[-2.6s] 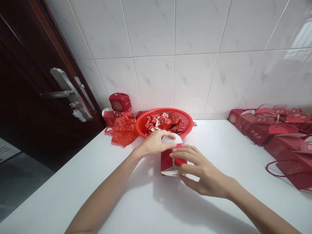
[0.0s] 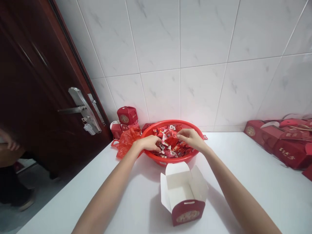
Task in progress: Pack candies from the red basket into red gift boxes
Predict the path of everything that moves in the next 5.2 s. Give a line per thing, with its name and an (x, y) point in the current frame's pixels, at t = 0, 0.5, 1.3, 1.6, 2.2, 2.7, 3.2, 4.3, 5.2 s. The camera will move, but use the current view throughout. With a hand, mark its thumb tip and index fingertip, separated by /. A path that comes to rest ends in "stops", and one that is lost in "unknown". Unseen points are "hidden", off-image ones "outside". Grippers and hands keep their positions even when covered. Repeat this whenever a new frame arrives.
yellow wrapped candy: hidden hidden hidden hidden (170, 142) (173, 134) (175, 137) (181, 134) (186, 143)
red candy packet with colorful print: hidden hidden hidden hidden hidden hidden hidden (174, 124) (182, 132)
left hand: (159, 151)/(162, 148) (173, 140)/(171, 139) (167, 148)/(173, 140) (167, 150)/(172, 145) (171, 142)/(174, 137) (173, 129)/(172, 127) (166, 125)/(168, 122) (166, 125)/(167, 120) (168, 134)/(167, 131)
right hand: (176, 136)/(176, 139) (175, 142)/(171, 130) (176, 143)/(175, 137) (180, 146)/(175, 137) (179, 145)/(175, 136) (172, 141)/(172, 136) (176, 137)/(179, 138) (181, 135)/(182, 135) (185, 129)/(187, 126)

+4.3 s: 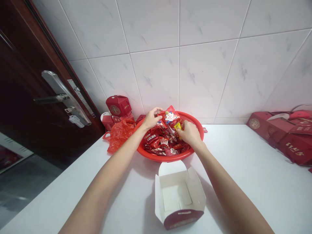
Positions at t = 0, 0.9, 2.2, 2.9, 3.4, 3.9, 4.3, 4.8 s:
yellow wrapped candy: (178, 127) (183, 137) hidden hidden hidden hidden hidden hidden
red candy packet with colorful print: hidden hidden hidden (160, 121) (162, 114) (166, 123) (166, 123) hidden
red candy packet with colorful print: (170, 116) (180, 125) (183, 137) stops
left hand: (162, 116)/(163, 112) (164, 127)/(163, 123) (151, 118)/(155, 115) (158, 123)/(157, 124) (159, 114)/(159, 116) (153, 133)/(157, 132) (159, 137)/(158, 134) (162, 125)/(160, 125)
right hand: (178, 128)/(180, 128) (183, 122)/(186, 118) (185, 115)/(185, 117) (183, 116)/(183, 117) (183, 116)/(182, 117) stops

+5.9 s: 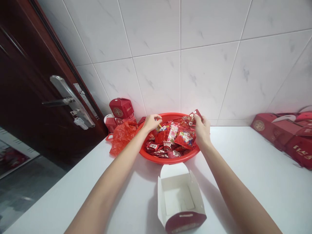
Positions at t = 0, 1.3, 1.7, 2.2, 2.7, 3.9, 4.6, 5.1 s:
bunch of red wrapped candies: (192, 119) (190, 119) (183, 122) (177, 126) (179, 126) (171, 127) (178, 128) (178, 127)
left hand: (161, 121)/(162, 120) (168, 131)/(164, 138) (168, 126)/(163, 135) (165, 126)/(165, 127) (168, 145)/(172, 144) (166, 132)/(165, 132) (155, 152)/(162, 149) (160, 136)/(160, 140)
right hand: (195, 114)/(193, 118) (190, 115)/(190, 117) (178, 119)/(178, 120) (173, 125)/(173, 126) (173, 125)/(175, 127) (166, 126)/(170, 127) (169, 128)/(173, 124) (170, 126)/(173, 125)

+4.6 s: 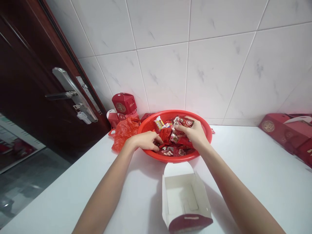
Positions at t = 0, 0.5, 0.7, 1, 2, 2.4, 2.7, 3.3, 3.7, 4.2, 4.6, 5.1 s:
bunch of red wrapped candies: (182, 125) (183, 125) (182, 125) (181, 126) (181, 127) (182, 126) (182, 126) (186, 126) (182, 128) (187, 128) (190, 128) (192, 125)
left hand: (157, 149)/(164, 147) (163, 133)/(163, 137) (166, 130)/(165, 134) (166, 128)/(164, 132) (162, 140)/(166, 142) (155, 136)/(164, 135) (161, 146)/(171, 144) (172, 127)/(175, 127) (173, 128)/(173, 125) (169, 130)/(172, 128) (173, 138)/(181, 135) (169, 112)/(169, 116)
right hand: (174, 125)/(177, 122) (175, 123)/(178, 123) (175, 122)/(176, 122) (175, 123)/(176, 123) (174, 125)/(176, 124) (175, 125)/(177, 122) (176, 124)/(178, 124) (181, 121)/(184, 122) (178, 122)/(179, 121) (182, 120)/(186, 120) (184, 120)/(188, 119) (186, 119)/(190, 118)

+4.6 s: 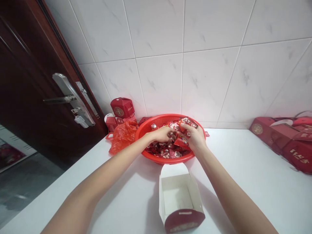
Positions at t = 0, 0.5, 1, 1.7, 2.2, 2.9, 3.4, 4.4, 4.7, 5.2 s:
bunch of red wrapped candies: (185, 131) (187, 129) (187, 128) (199, 122) (201, 123) (201, 121) (200, 120) (198, 121) stops
pink and white candy packet: hidden hidden (165, 117) (164, 125) hidden hidden hidden hidden hidden hidden
left hand: (170, 141)/(177, 138) (166, 116)/(166, 120) (159, 123)/(161, 122) (184, 142)/(188, 133) (171, 126)/(168, 117) (168, 136)/(168, 136) (164, 129)/(165, 131) (171, 136)/(170, 135) (173, 135)/(169, 134) (183, 128)/(177, 133)
right hand: (180, 123)/(183, 123) (182, 122)/(185, 122) (182, 123)/(185, 122) (192, 119)/(197, 122) (194, 119)/(200, 122) (195, 118)/(199, 119) (193, 118)/(197, 120) (191, 119)/(195, 119) stops

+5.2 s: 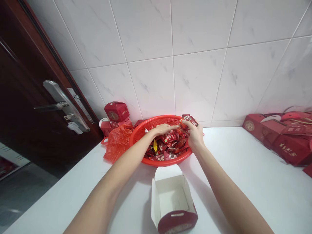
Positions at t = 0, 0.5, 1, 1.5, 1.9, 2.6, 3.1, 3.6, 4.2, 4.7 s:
bunch of red wrapped candies: (189, 122) (189, 121) (188, 122) (188, 121) (185, 121) (182, 121) stops
left hand: (177, 129)/(172, 134) (173, 121)/(173, 121) (173, 121)/(171, 117) (176, 124)/(175, 119) (175, 122)/(174, 116) (175, 120)/(174, 118) (177, 122)/(174, 119) (177, 122)/(172, 118) (175, 119)/(173, 118) (171, 112)/(169, 116)
right hand: (182, 120)/(186, 120) (183, 120)/(186, 120) (184, 120)/(186, 120) (184, 120)/(187, 120) (180, 122)/(183, 119) (177, 124)/(180, 118) stops

